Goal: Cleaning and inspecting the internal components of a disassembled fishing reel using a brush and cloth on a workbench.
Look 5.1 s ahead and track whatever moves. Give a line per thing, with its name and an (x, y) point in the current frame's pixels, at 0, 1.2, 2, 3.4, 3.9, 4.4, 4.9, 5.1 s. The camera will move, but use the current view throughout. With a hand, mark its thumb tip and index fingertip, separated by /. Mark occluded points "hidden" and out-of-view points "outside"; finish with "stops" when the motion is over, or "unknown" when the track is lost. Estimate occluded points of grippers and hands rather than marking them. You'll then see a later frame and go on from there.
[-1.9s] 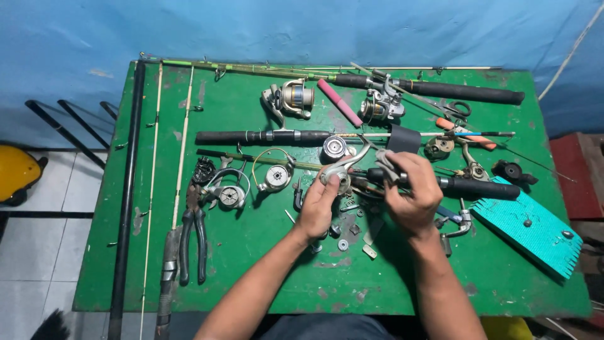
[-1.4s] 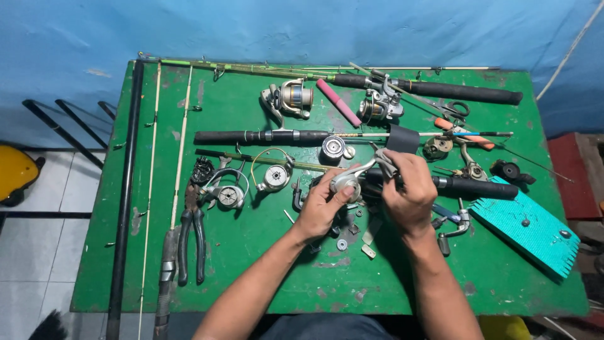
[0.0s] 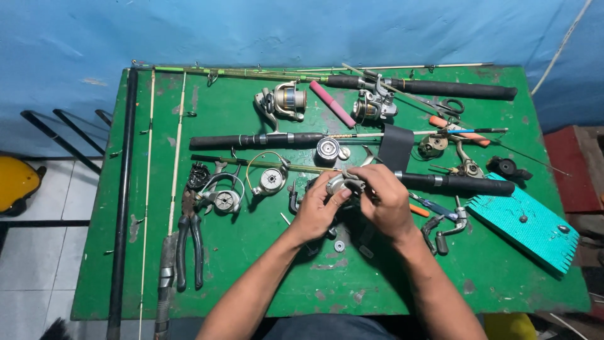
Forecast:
silver fishing reel body: (340, 187) (345, 194) (338, 184) (341, 187) (348, 191) (332, 186) (329, 175) (334, 176)
gray cleaning cloth: (357, 183) (359, 197) (364, 182) (359, 183) (374, 189) (371, 179) (355, 183) (352, 184)
left hand: (349, 192)/(353, 185) (349, 205)/(364, 191) (346, 187)/(349, 172) (340, 184)/(347, 169) (348, 188)/(353, 173) (332, 188)/(332, 167) (318, 175)/(329, 149) (331, 183)/(335, 152)
right hand: (365, 181)/(347, 170) (362, 196)/(351, 189) (360, 181)/(356, 169) (369, 184)/(348, 174) (373, 186)/(362, 182) (375, 182)/(370, 166) (350, 185)/(355, 176) (346, 184)/(352, 171)

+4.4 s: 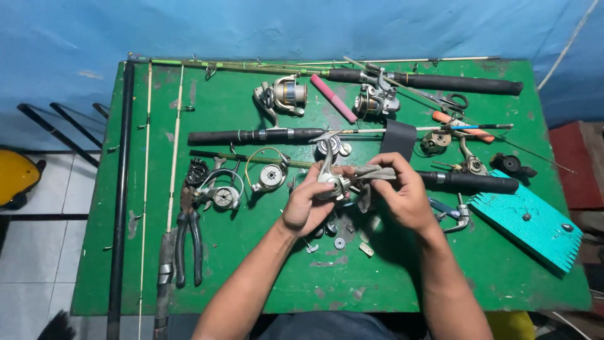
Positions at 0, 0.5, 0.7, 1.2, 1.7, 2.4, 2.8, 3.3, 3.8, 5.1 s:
silver fishing reel body: (332, 184) (329, 172) (334, 173) (334, 178) (339, 179) stops
gray cleaning cloth: (372, 177) (355, 181) (352, 183) (357, 182) (360, 184) (365, 189) (365, 187) (364, 188) (360, 188) (379, 182)
left hand: (332, 185)/(332, 165) (317, 173)/(329, 146) (331, 182)/(335, 149) (342, 185)/(337, 158) (348, 192)/(342, 167) (347, 187)/(341, 166) (352, 190)/(347, 168) (351, 188)/(344, 167) (351, 189)/(343, 167) (340, 182)/(340, 159)
right hand: (375, 180)/(371, 163) (350, 183)/(355, 174) (346, 182)/(353, 169) (341, 180)/(342, 166) (343, 183)/(354, 176) (343, 178)/(354, 182) (342, 183)/(356, 182) (342, 184)/(355, 181) (342, 184)/(353, 179) (361, 178)/(368, 171)

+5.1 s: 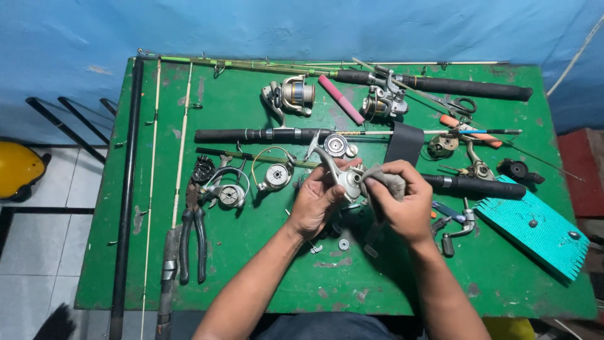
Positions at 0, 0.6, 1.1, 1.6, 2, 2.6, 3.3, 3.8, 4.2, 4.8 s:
gray cleaning cloth: (386, 184) (375, 185) (379, 187) (379, 185) (379, 185) (381, 185) (377, 186) (390, 179) (369, 183) (374, 186)
left hand: (348, 184)/(347, 161) (347, 183)/(350, 163) (344, 180)/(350, 162) (342, 176)/(350, 158) (339, 177)/(350, 158) (345, 187)/(351, 156) (354, 186)/(360, 162) (340, 176)/(351, 153) (355, 189)/(351, 159) (353, 199)/(352, 177)
right hand: (368, 180)/(376, 173) (369, 175)/(366, 176) (367, 181)/(366, 176) (366, 181)/(364, 176) (366, 182)/(365, 178) (375, 175)/(375, 170) (368, 184)/(369, 180) (389, 172)/(385, 167) (360, 181)/(362, 174) (359, 184)/(367, 184)

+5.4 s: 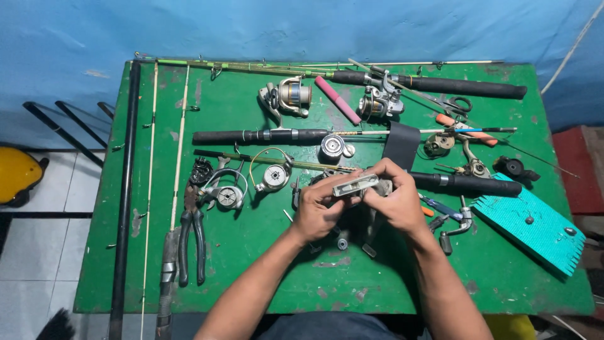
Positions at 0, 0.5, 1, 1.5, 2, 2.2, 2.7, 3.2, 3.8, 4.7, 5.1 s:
silver fishing reel body: (353, 190) (359, 194) (358, 192) (354, 189) (360, 192) (360, 193) (359, 193) (361, 195) (341, 179) stops
gray cleaning cloth: (380, 190) (376, 183) (373, 180) (377, 187) (374, 181) (375, 183) (380, 186) (382, 186) (366, 187) stops
left hand: (360, 197)/(359, 177) (356, 202)/(363, 184) (357, 200)/(361, 183) (362, 197)/(361, 179) (356, 199)/(363, 185) (360, 200)/(364, 185) (362, 196)/(362, 185) (364, 199)/(364, 186) (349, 185)/(343, 157) (348, 181)/(344, 157) (345, 178)/(341, 156)
right hand: (366, 191)/(367, 179) (359, 184)/(367, 180) (359, 181)/(364, 179) (366, 182)/(363, 179) (360, 181)/(366, 182) (358, 181)/(366, 182) (358, 181)/(364, 179) (360, 182)/(366, 182) (356, 185)/(354, 168) (356, 178)/(361, 181) (356, 177)/(360, 177)

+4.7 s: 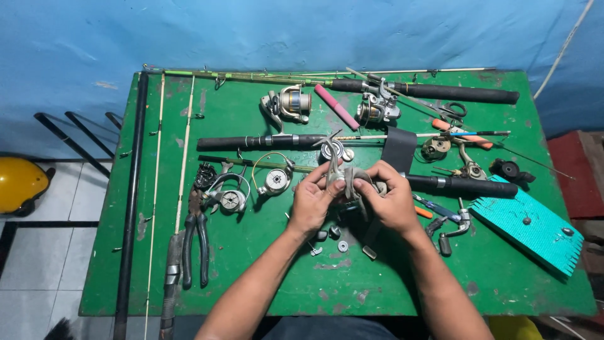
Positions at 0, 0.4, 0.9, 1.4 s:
silver fishing reel body: (340, 178) (339, 178) (351, 179) (359, 187)
left hand: (346, 182)/(342, 159) (344, 179)/(339, 159) (354, 196)/(345, 171) (353, 196)/(351, 177)

